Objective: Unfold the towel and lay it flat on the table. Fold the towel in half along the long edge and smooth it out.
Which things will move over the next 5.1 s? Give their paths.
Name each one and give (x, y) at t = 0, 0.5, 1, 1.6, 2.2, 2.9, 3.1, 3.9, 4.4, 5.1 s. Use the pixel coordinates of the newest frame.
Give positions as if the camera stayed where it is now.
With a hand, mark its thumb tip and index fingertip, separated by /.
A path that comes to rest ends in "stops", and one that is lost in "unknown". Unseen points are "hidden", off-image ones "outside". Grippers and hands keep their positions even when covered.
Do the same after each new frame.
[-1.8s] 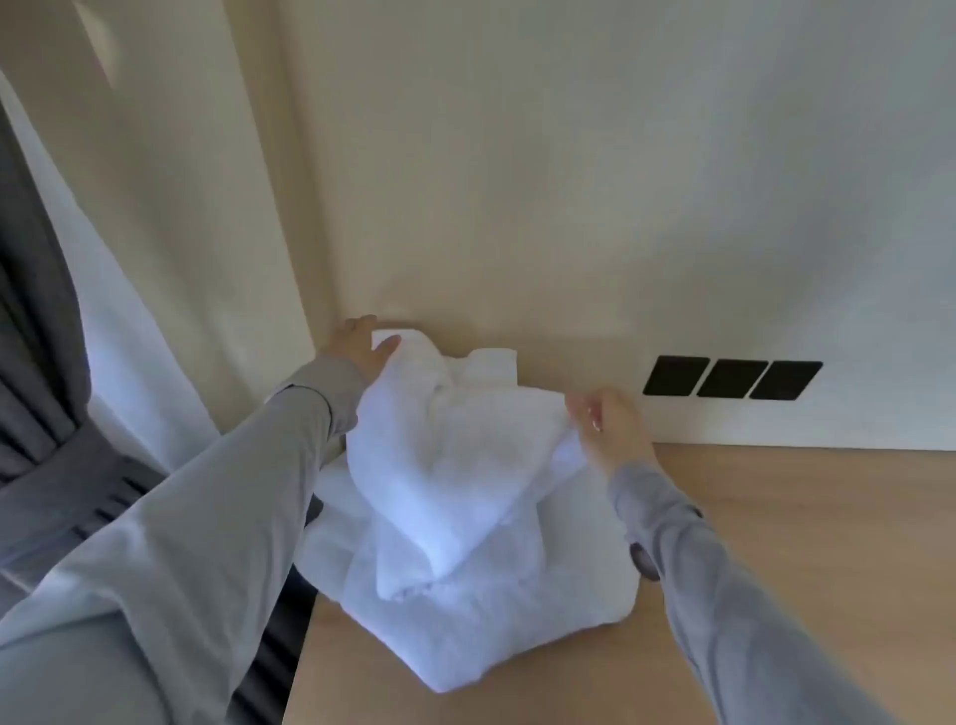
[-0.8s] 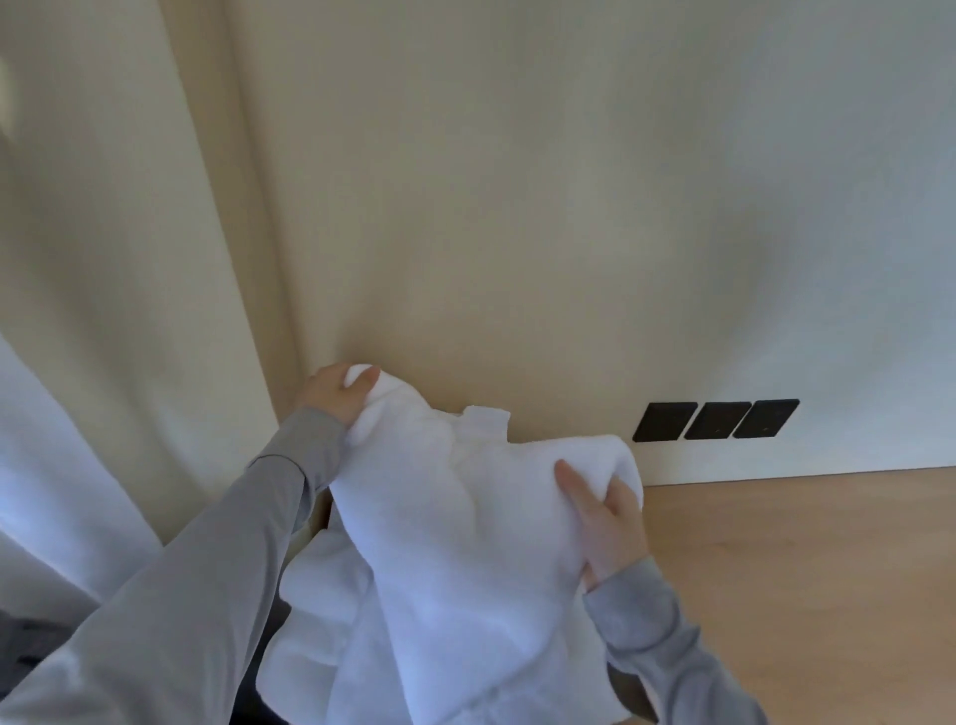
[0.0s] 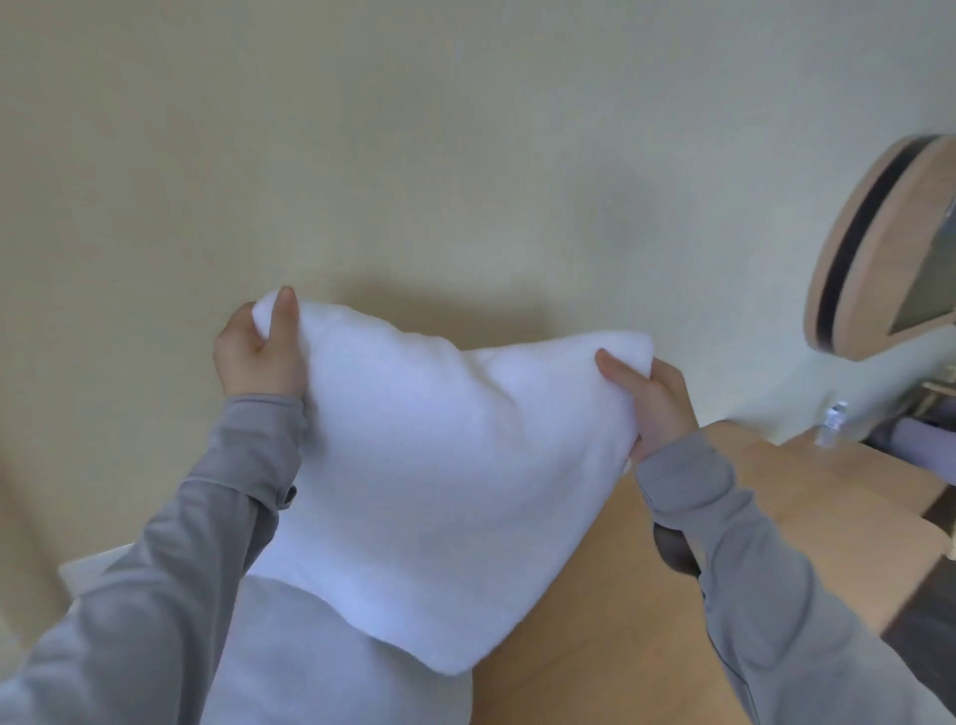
white towel: (441, 471) (710, 520) (730, 534) (687, 553) (685, 564) (704, 543) (700, 548) (680, 518) (659, 508) (664, 500)
left hand: (286, 294)/(277, 336) (558, 312)/(545, 355) (629, 392)/(610, 413) (632, 528)/(602, 524) (620, 568)/(573, 579) (602, 575)/(553, 567) (625, 589)/(566, 571) (619, 591)/(564, 574) (546, 567)/(521, 575) (547, 549)/(525, 537)
right hand: (594, 353)/(589, 360) (845, 391)/(820, 392) (818, 453)/(820, 455) (774, 528)/(811, 564) (723, 513)/(738, 523) (753, 512)/(746, 483) (748, 536)/(737, 509) (559, 544)/(538, 523) (535, 558)/(514, 531) (552, 521)/(555, 519)

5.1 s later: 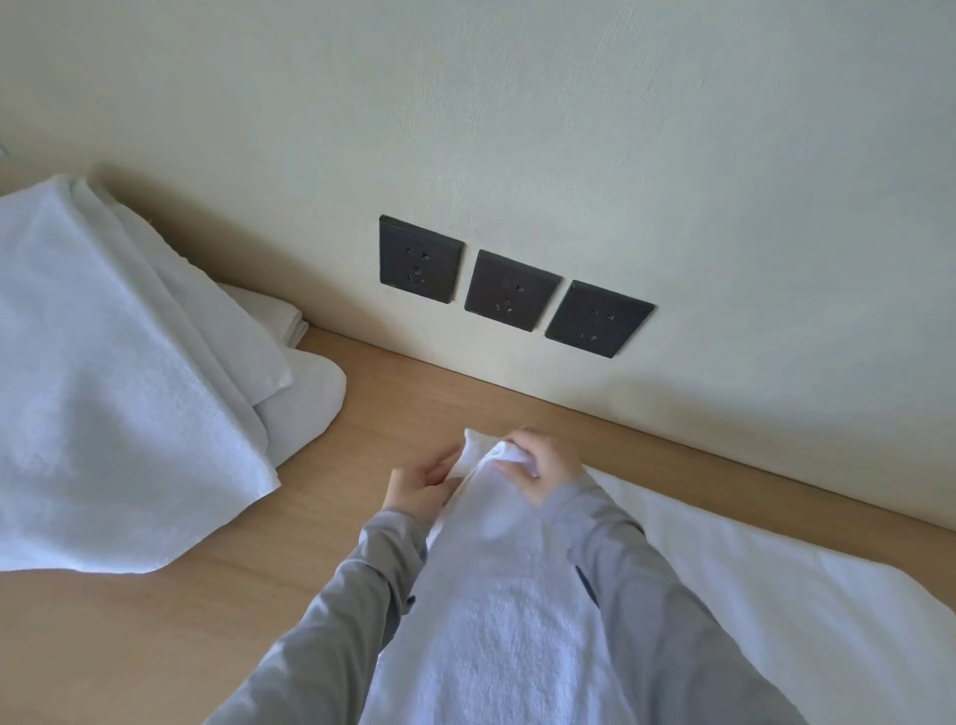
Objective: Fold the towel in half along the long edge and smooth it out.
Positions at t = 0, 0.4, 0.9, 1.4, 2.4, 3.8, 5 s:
white towel: (710, 613) (728, 625) (732, 634) (750, 645) (650, 657) (614, 691) (770, 666)
left hand: (465, 482)/(459, 441) (476, 468)/(475, 464) (488, 467)/(493, 462) (494, 463)/(503, 477) (499, 479)/(505, 486) (389, 710)/(375, 723) (308, 329)/(277, 359)
right hand: (497, 459)/(508, 460) (495, 460)/(500, 444) (498, 459)/(506, 454) (512, 481)/(526, 465) (524, 478)/(541, 463) (499, 438)/(497, 428) outside

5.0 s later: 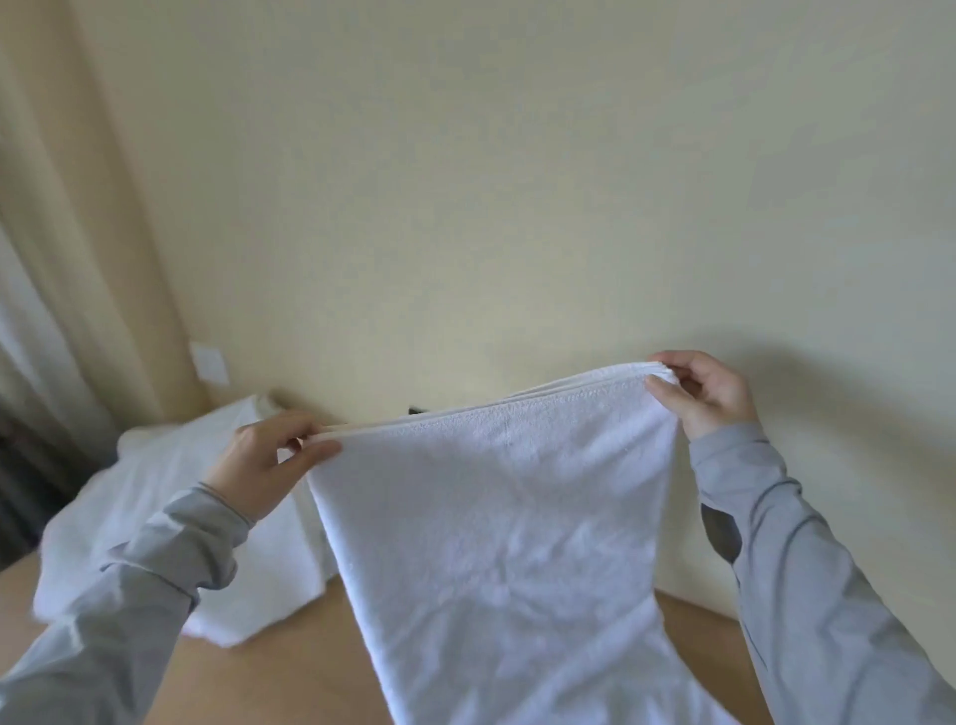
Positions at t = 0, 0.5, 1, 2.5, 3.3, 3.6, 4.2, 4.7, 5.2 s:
white towel: (523, 613) (721, 370) (768, 336) hidden outside outside outside outside (452, 717)
left hand: (338, 444)/(327, 454) outside outside unknown
right hand: (644, 382)/(650, 362) outside unknown

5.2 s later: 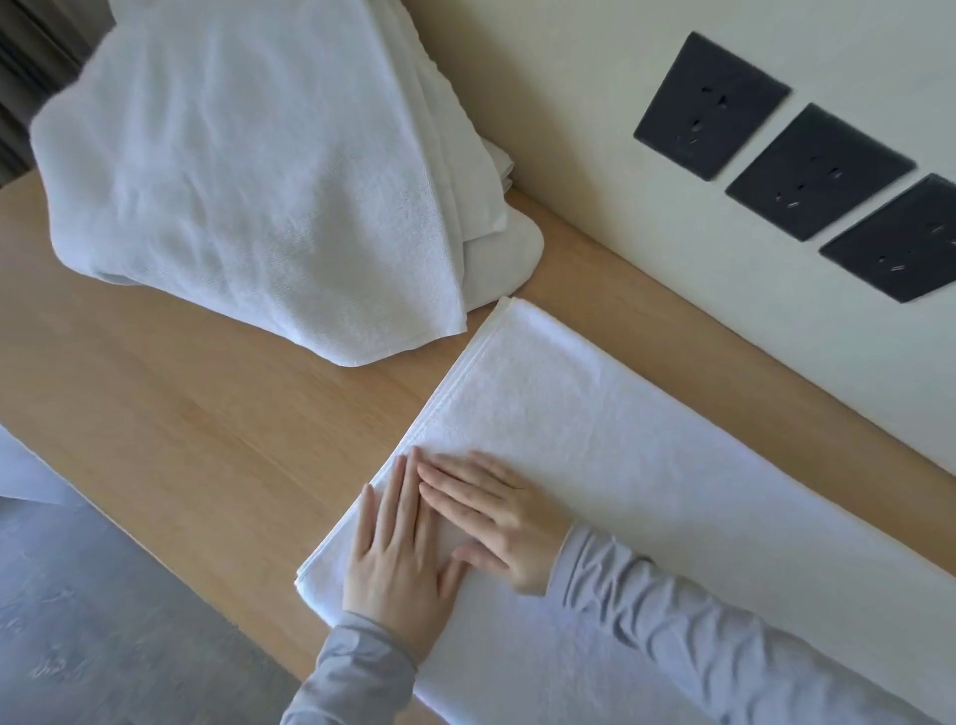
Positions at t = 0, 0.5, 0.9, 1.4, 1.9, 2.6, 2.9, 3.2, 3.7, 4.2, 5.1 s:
white towel: (657, 546) (621, 554) (627, 560) (619, 555) (615, 558) (609, 557) (601, 573) (595, 564) (595, 564) (620, 564) (670, 620)
left hand: (465, 529)/(424, 477) (457, 513)/(417, 459) (407, 469)/(393, 469) (399, 472)/(393, 479) (388, 469)/(373, 475) (378, 480)/(368, 504) (378, 481)/(358, 519) (365, 491)/(334, 546) (456, 500)/(424, 447) (453, 503)/(418, 448) (412, 527)/(369, 470)
right hand: (448, 532)/(426, 480) (512, 353)/(502, 304) (484, 364)/(485, 350) (483, 364)/(486, 351) (467, 357)/(471, 336) (465, 352)/(485, 320) (467, 353)/(483, 303) (514, 323)/(535, 311) (473, 365)/(464, 339) (503, 367)/(492, 320) (569, 481)/(561, 424)

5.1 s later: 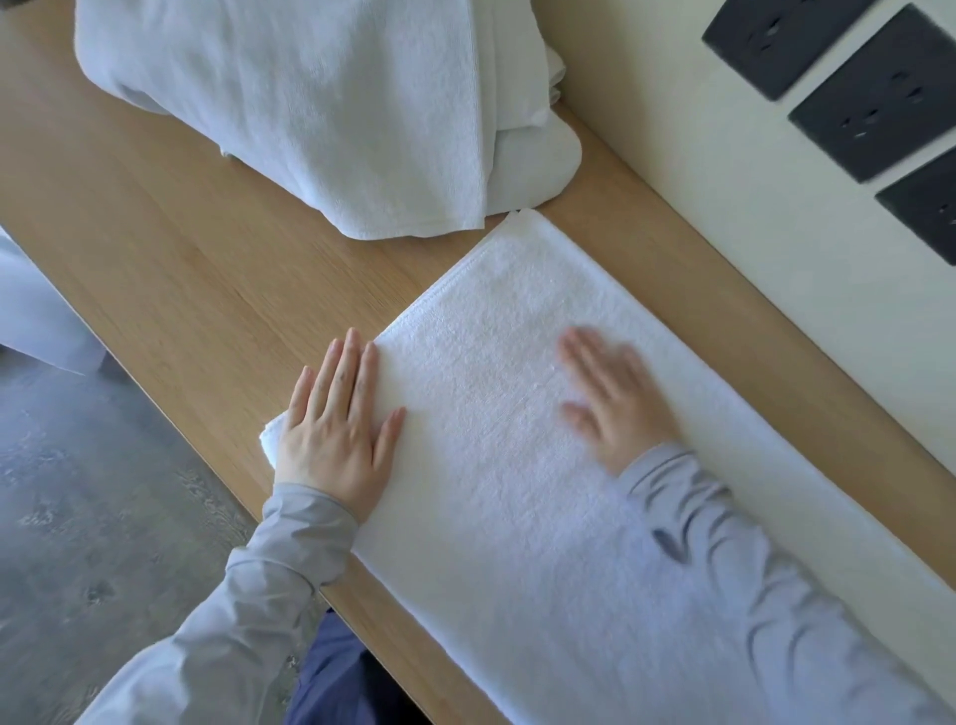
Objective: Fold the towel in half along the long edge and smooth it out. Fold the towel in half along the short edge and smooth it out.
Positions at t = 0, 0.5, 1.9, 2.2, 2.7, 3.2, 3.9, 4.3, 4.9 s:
white towel: (635, 538) (695, 580) (669, 563) (676, 570) (680, 583) (651, 570) (701, 593) (732, 641) (776, 681)
left hand: (394, 404)/(361, 345) (400, 406)/(360, 340) (617, 574)/(600, 503) (612, 567)/(596, 493) (615, 570)/(602, 492) (615, 572)/(604, 495) (664, 613)/(632, 527) outside outside
right hand: (560, 395)/(563, 343) (549, 444)/(567, 380) (629, 574)/(630, 512) (776, 564)/(791, 501) (792, 571)/(834, 523) (703, 717)/(714, 644) outside outside outside

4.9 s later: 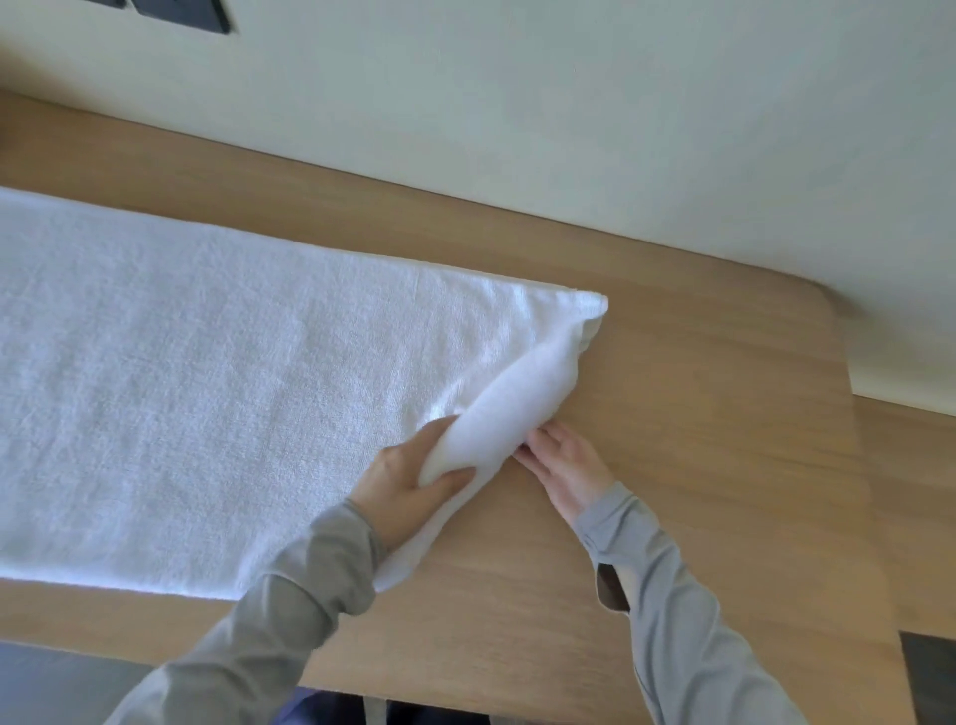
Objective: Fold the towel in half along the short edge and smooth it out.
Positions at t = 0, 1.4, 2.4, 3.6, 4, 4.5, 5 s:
white towel: (209, 401) (256, 415) (329, 338) (351, 327) (361, 386) (323, 383) (309, 392)
left hand: (476, 472)/(470, 413) (451, 502)/(436, 437) (562, 308)/(559, 288) (578, 294)/(554, 284) (509, 277)/(470, 278) (431, 250)/(401, 260) (388, 253)/(361, 256)
right hand: (521, 431)/(511, 413) (577, 601)/(581, 600) (557, 594)/(579, 581) (564, 598)/(578, 604) (575, 598)/(589, 601) (574, 600)/(584, 603) (569, 296)/(585, 287)

